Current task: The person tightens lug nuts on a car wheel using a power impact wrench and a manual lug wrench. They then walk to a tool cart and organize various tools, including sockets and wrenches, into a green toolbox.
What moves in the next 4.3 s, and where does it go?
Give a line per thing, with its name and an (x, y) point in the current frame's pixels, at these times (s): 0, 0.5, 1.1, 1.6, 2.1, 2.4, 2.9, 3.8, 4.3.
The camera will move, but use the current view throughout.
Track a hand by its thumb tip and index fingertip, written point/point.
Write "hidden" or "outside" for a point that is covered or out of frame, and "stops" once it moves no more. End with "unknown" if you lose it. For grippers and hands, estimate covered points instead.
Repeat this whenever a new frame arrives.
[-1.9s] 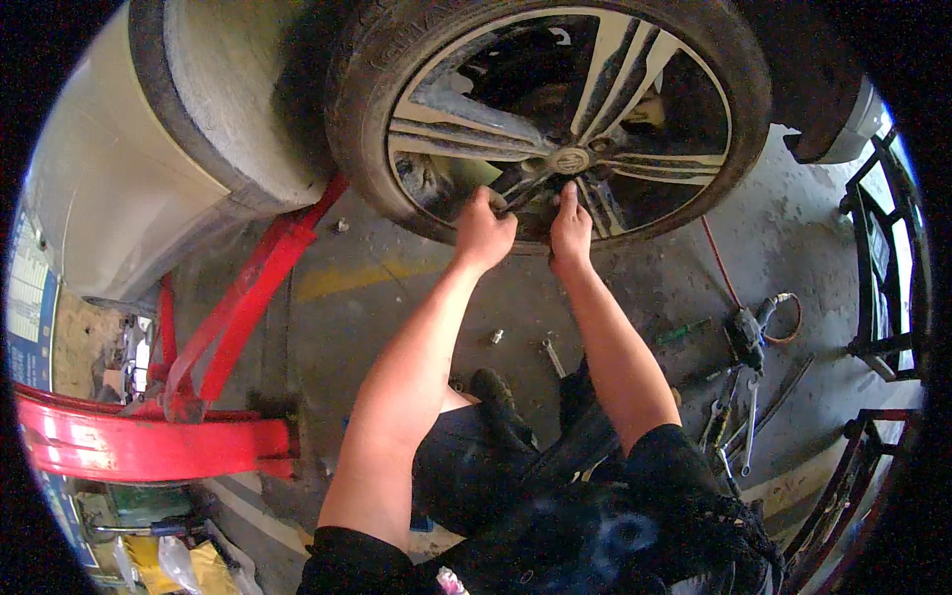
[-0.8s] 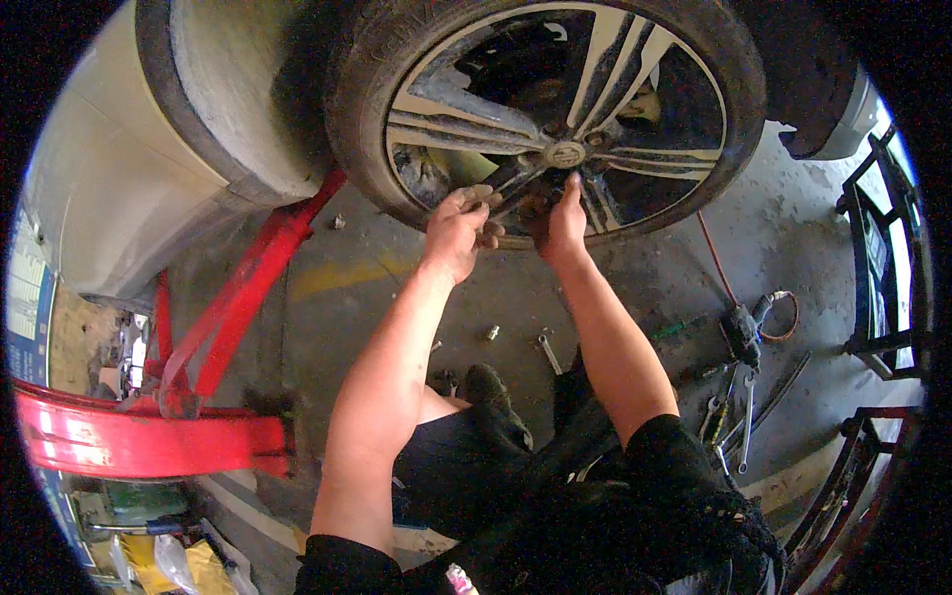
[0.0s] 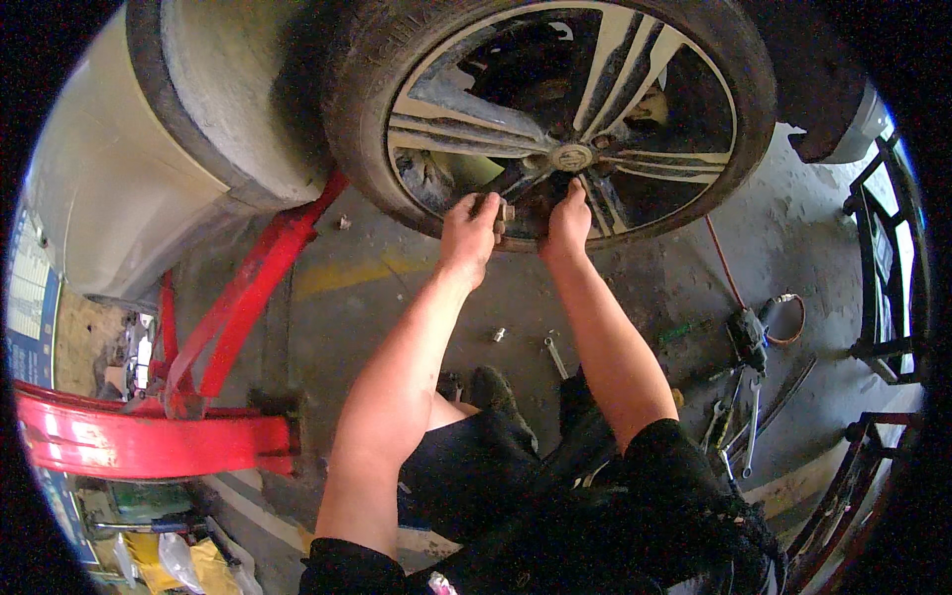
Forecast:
black lug socket: (561, 184) (558, 184) (559, 188) (548, 238) (537, 239) (546, 186) (541, 167) stops
metal lug nut: (506, 213) (508, 213) (505, 206) (517, 215) (519, 221) (535, 163) hidden hidden hidden
left hand: (494, 194)/(502, 204) (495, 202)/(500, 205) (498, 196)/(505, 201) (511, 205)/(517, 212) (522, 218)/(525, 218) (522, 206)/(509, 190) (505, 222)/(503, 199) stops
right hand: (578, 178)/(548, 181) (577, 179)/(548, 183) (561, 197)/(549, 215) (544, 235)/(543, 244) (544, 248)/(544, 260) (552, 202)/(551, 219) (535, 170)/(544, 190) (527, 166)/(540, 180) (531, 164)/(548, 166)

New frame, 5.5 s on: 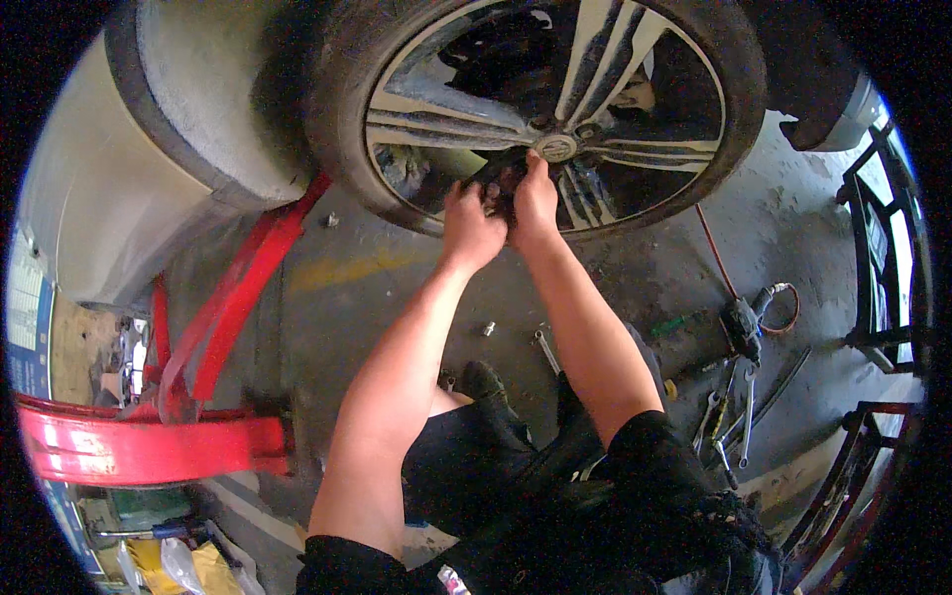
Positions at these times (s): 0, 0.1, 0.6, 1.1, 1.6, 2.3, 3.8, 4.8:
black lug socket: (518, 161) (517, 162) (591, 143) (588, 138) (583, 139) (586, 137) stops
left hand: (495, 209)/(487, 191) (493, 209)/(486, 191) (492, 216)/(484, 192) (495, 218)/(488, 194) (494, 215)/(484, 192) (493, 214)/(490, 184) (515, 212)/(497, 185) (461, 215)/(463, 208)
right hand: (531, 152)/(509, 168) (529, 154)/(505, 163) (585, 147)/(595, 161) (576, 146)/(601, 160) (594, 135)/(574, 146) (600, 131)/(578, 136) (586, 131)/(589, 155) (631, 230)/(637, 237)

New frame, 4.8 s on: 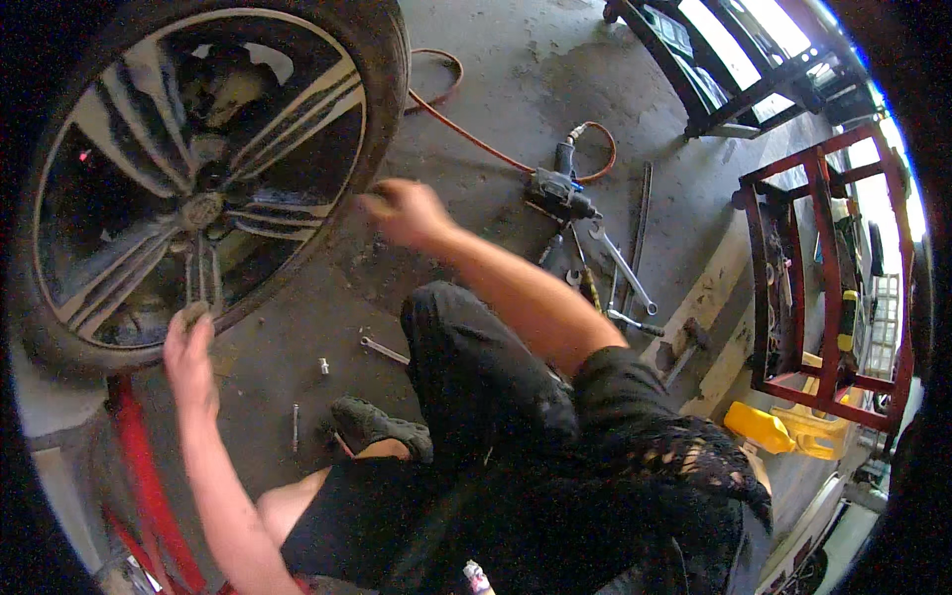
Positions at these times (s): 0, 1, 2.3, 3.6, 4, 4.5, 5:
black pneumatic impact wrench: (559, 192) (547, 197) (359, 261) (330, 206) (332, 200) (339, 196) (354, 188)
black lug socket: (238, 198) (238, 198) (238, 198) (262, 133) (266, 132) (276, 122) (280, 113)
left hand: (199, 319)/(201, 307) (362, 347)/(356, 309) (345, 330)/(326, 290) (253, 214)/(261, 184) (252, 211)/(262, 168) (227, 168)/(255, 148) (232, 149)/(261, 141)
right hand: (357, 202)/(375, 199) (567, 214)/(580, 189) (378, 264)/(370, 251) (353, 223)/(348, 208) (360, 222)/(354, 211) (350, 210)/(344, 204) (363, 194)/(363, 190)

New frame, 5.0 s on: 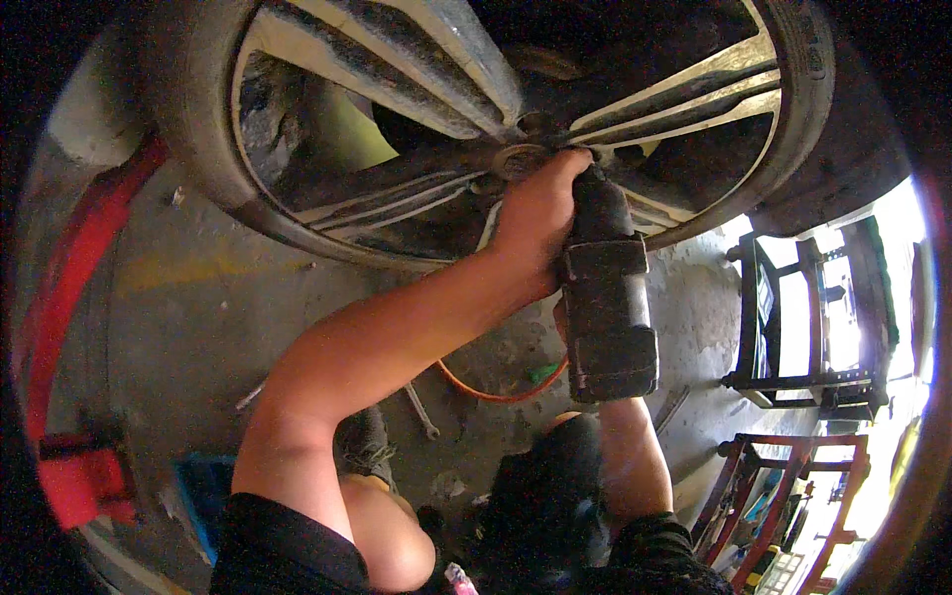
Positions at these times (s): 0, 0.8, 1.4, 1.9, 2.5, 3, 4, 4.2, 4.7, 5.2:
black pneumatic impact wrench: (607, 290) (506, 318) (492, 308) (482, 306) (485, 302) (485, 302) (568, 298) (566, 292) stops
black lug socket: (585, 158) (490, 189) (491, 187) (481, 185) (484, 183) (487, 185) (540, 129) (536, 128) stops
left hand: (575, 153)/(603, 182) (487, 203)/(518, 228) (471, 188)/(504, 213) (436, 197)/(481, 213) (457, 200)/(483, 213) (472, 186)/(506, 217) (541, 150)/(557, 175) (522, 132)/(559, 163) (497, 133)/(555, 158) (519, 148)/(553, 164)
right hand: (585, 290)/(578, 283) (514, 320)/(509, 299) (500, 308)/(484, 292) (484, 319)/(488, 298) (494, 314)/(494, 298) (492, 318)/(492, 299) (566, 291)/(540, 279) (561, 288)/(528, 281) (548, 292)/(520, 288) (552, 281)/(523, 279)

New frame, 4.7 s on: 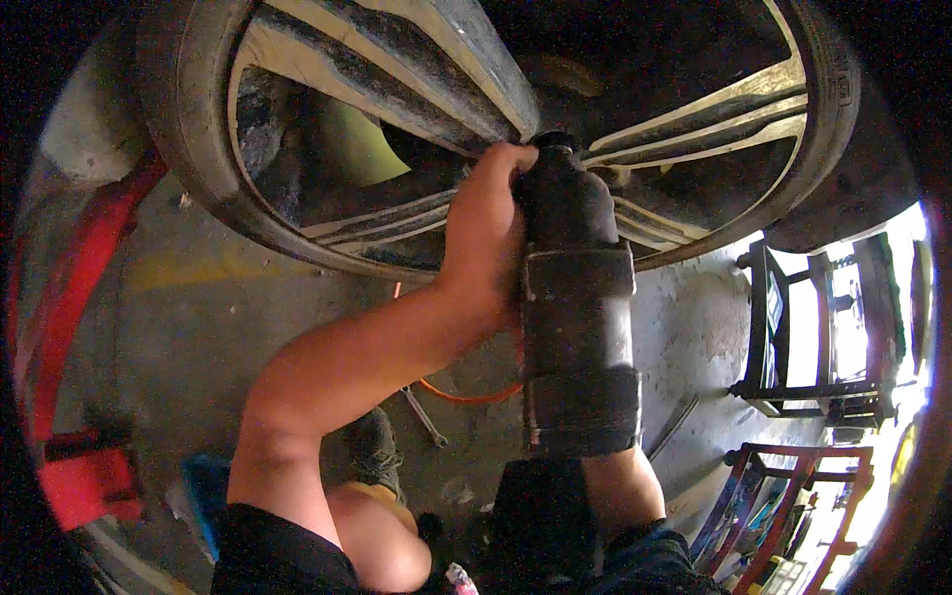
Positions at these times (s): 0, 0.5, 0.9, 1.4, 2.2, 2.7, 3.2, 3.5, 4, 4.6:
black pneumatic impact wrench: (577, 305) (583, 307) (584, 304) (579, 304) (572, 321) (565, 323) (566, 323) (559, 316) (519, 363) (500, 321)
black lug socket: (553, 143) (559, 140) (559, 138) (552, 135) (564, 199) (564, 202) (564, 201) (563, 197) (504, 191) (496, 161)
left hand: (514, 149)/(573, 176) (536, 165)/(572, 181) (543, 165)/(567, 180) (557, 155)/(579, 185) (552, 206)/(558, 216) (546, 198)/(576, 228) (552, 196)/(582, 226) (555, 194)/(584, 226) (502, 214)/(538, 258) (471, 167)/(512, 192)
right hand: (562, 311)/(535, 307) (568, 301)/(538, 299) (570, 304)/(535, 306) (557, 316)/(547, 298) (551, 330)/(536, 322) (552, 319)/(538, 312) (550, 322)/(540, 314) (565, 314)/(555, 303) (514, 358)/(508, 330) (493, 335)/(491, 303)

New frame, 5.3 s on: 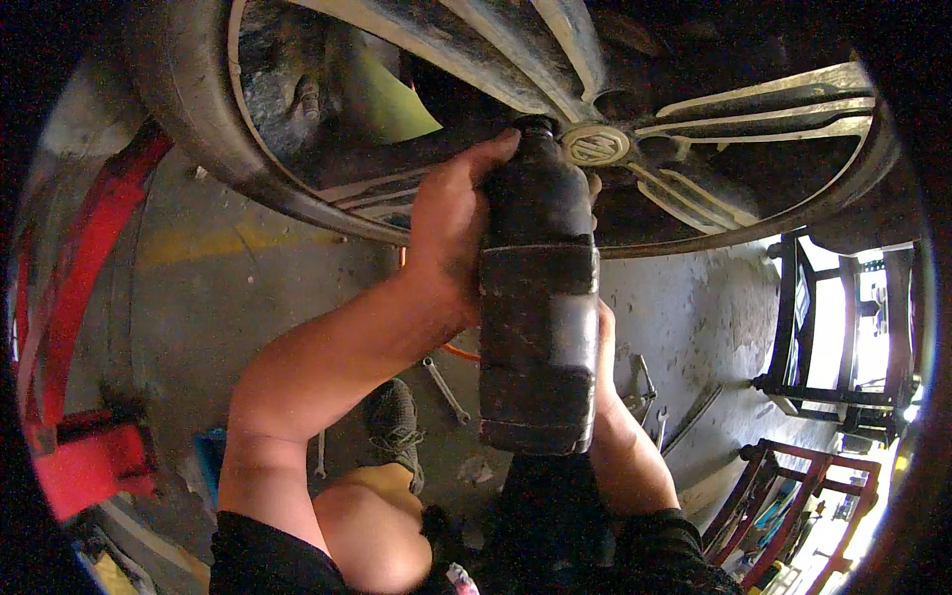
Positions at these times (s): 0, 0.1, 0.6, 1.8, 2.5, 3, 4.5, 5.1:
black pneumatic impact wrench: (538, 297) (539, 297) (532, 296) (666, 416) (617, 493) (632, 489) hidden hidden
black lug socket: (534, 126) (536, 126) (531, 127) (353, 282) (335, 307) (324, 323) hidden hidden
blue plastic parts tray: (210, 457) (210, 457) (210, 457) (210, 457) (210, 457) (210, 457) (277, 478) (271, 490)
left hand: (508, 129)/(565, 161) (504, 130)/(566, 161) (503, 123)/(570, 171) (364, 289)/(350, 286) (446, 353)/(460, 327) (321, 340)/(319, 323) (312, 542)/(300, 528) (313, 527)/(298, 519)
right hand: (525, 319)/(527, 285) (523, 320)/(527, 285) (522, 319)/(533, 283) (640, 439)/(635, 443) (616, 511)/(627, 505) (645, 483)/(651, 472) (621, 210)/(640, 187) (579, 238)/(598, 212)

